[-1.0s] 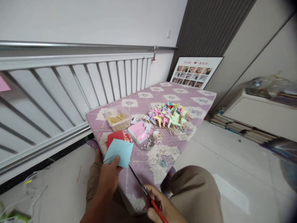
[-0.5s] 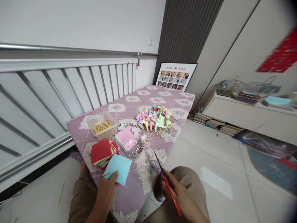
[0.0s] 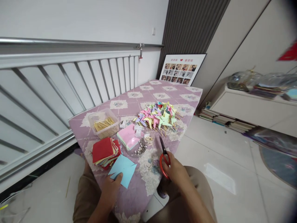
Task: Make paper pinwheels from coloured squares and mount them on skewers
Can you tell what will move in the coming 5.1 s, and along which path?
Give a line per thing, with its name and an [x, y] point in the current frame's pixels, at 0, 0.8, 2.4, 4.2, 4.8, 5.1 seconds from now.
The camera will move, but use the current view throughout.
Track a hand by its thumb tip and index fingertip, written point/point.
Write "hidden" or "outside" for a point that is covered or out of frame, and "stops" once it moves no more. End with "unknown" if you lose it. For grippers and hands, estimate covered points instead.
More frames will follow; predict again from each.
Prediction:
light blue pinwheel paper: hidden [118, 169] [118, 175] [124, 165] stops
red-handled scissors: [165, 154] [157, 151] stops
right hand: [164, 160]/[165, 153] [136, 176]/[135, 168] [136, 168]/[137, 162] [132, 172]/[129, 168] [128, 182]/[124, 172] [129, 180]/[124, 172]

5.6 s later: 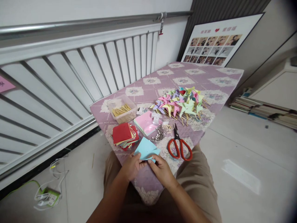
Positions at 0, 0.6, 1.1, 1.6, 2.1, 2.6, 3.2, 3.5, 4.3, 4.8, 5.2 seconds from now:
light blue pinwheel paper: [147, 149] [145, 153] [145, 154] [144, 155] [143, 155] [143, 156] [144, 155] [147, 159] [151, 166] [149, 166] [146, 160]
left hand: [141, 152]/[144, 150] [145, 155]/[144, 156] [144, 155]/[143, 157] [145, 155]/[144, 156] [144, 156]/[143, 157] [143, 157]/[143, 157] [143, 157]/[143, 157] [144, 161]/[142, 162] [144, 167]/[142, 166] [144, 168]/[142, 168] [137, 151]/[138, 148]
right hand: [148, 159]/[146, 162] [147, 162]/[148, 166] [147, 159]/[148, 164] [146, 158]/[149, 163] [146, 158]/[149, 163] [146, 158]/[149, 163] [146, 158]/[148, 161] [156, 153]/[158, 146] [149, 165]/[148, 159] [147, 169]/[146, 165] [146, 161]/[144, 159]

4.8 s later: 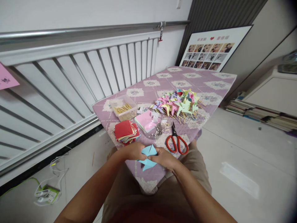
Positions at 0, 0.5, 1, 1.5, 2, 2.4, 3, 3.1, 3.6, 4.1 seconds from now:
light blue pinwheel paper: [149, 157] [147, 152] [149, 150] [152, 150] [151, 151] [152, 152] stops
left hand: [145, 159]/[143, 158] [139, 144]/[139, 141] [149, 151]/[148, 149] [150, 152]/[150, 151] [150, 150]/[150, 149] [151, 152]/[151, 151] [151, 153]/[149, 155] [152, 154]/[150, 155] [153, 155]/[152, 155] [153, 155]/[153, 155]
right hand: [148, 159]/[146, 157] [146, 152]/[145, 151] [148, 149]/[148, 149] [151, 150]/[151, 149] [159, 156]/[160, 142] [160, 163]/[154, 156] [157, 160]/[157, 163] [156, 159]/[158, 163] [157, 155]/[159, 161] [157, 155]/[159, 161]

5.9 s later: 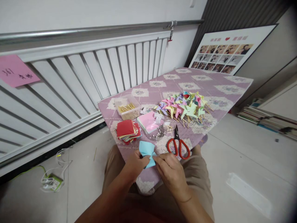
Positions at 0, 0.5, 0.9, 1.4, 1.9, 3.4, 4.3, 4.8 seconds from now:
right hand: [157, 160]/[152, 157] [158, 160]/[150, 157] [156, 161]/[149, 157] [153, 161]/[148, 156] [156, 155]/[157, 142] [151, 155]/[151, 156] [153, 156]/[153, 154] [160, 156]/[161, 159]

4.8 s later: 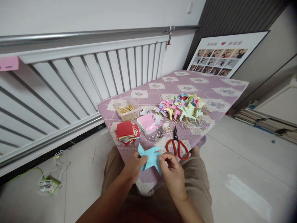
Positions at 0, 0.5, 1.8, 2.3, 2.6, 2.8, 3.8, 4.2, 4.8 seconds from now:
light blue pinwheel paper: [150, 157] [148, 156] [144, 152] [142, 147] [142, 146] [143, 145] [141, 147] stops
left hand: [149, 157]/[149, 160] [147, 157]/[149, 157] [145, 152]/[144, 154] unknown
right hand: [160, 157]/[160, 159] [155, 160]/[151, 159] [149, 157]/[145, 154] [146, 150]/[144, 148] [146, 150]/[143, 147] [150, 149]/[145, 145] [159, 145]/[157, 148] [156, 132]/[155, 134] [148, 131]/[149, 128]

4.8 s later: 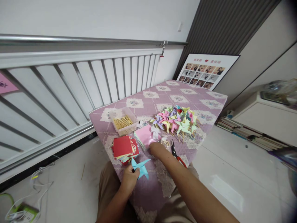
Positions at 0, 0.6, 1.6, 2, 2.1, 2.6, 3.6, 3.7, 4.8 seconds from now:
light blue pinwheel paper: [140, 168] [140, 168] [139, 167] [142, 167] [145, 168] [159, 172] [164, 175] [164, 175] [166, 178]
small metal pin: hidden hidden [158, 171] [160, 173] [163, 174] [164, 176] [169, 180] [169, 180] [170, 183]
left hand: [140, 168]/[140, 169] [139, 168]/[139, 169] [139, 168]/[139, 169] [141, 168]/[141, 169] [144, 168]/[144, 170] [157, 172]/[157, 175] [162, 177]/[162, 180] [163, 177]/[162, 180] [163, 179]/[162, 183]
right hand: [147, 148]/[148, 144] [159, 171]/[159, 174] [157, 170]/[159, 174] [159, 171]/[162, 176] [163, 171]/[165, 177] [167, 178]/[165, 182] [172, 180]/[173, 187] [172, 180]/[174, 188] [172, 182]/[175, 189]

